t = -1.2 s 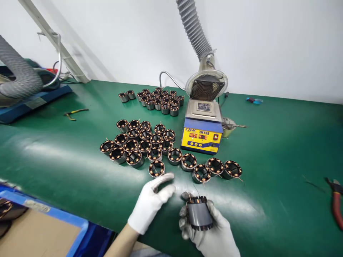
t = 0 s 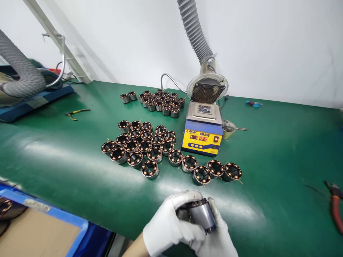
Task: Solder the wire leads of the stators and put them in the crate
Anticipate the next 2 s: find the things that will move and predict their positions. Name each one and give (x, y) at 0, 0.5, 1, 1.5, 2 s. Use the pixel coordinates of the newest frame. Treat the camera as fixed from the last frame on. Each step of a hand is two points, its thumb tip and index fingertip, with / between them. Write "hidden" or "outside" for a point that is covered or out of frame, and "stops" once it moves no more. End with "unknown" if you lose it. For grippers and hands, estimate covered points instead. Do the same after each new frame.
black stator with copper windings: (202, 216) (194, 218) (190, 218) stops
left hand: (207, 230)/(205, 209) (195, 196)/(193, 188) (190, 190)/(193, 189) (179, 186)/(180, 188) (189, 197)/(188, 195)

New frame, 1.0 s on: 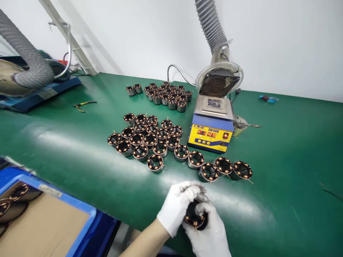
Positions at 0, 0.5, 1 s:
left hand: (197, 187)/(199, 186) (185, 182)/(186, 184) (195, 194)/(193, 192)

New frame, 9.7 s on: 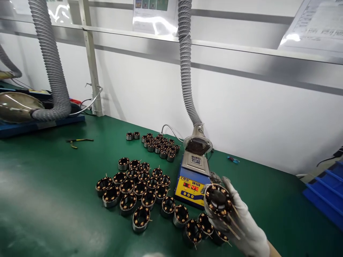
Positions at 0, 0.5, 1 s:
black stator with copper windings: (218, 201) outside outside
right hand: (228, 183)/(212, 186) (269, 253)/(258, 250) outside

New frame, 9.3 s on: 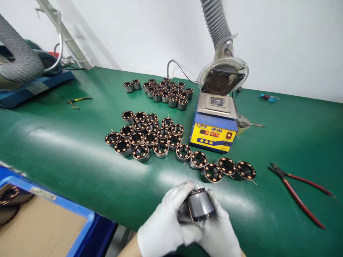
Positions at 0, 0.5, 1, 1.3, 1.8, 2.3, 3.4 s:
black stator with copper windings: (200, 205) (198, 212) (191, 207) (187, 208) stops
left hand: (192, 223)/(193, 185) (187, 188)/(186, 179) (188, 197)/(189, 180) (174, 174)/(177, 171) (174, 177)/(172, 172) (178, 179)/(178, 171) (181, 193)/(180, 187)
right hand: (202, 204)/(185, 194) (206, 197)/(184, 201) (179, 214)/(195, 202) (176, 210)/(190, 205) (175, 211)/(189, 204) (177, 209)/(189, 202) (178, 208)/(189, 204)

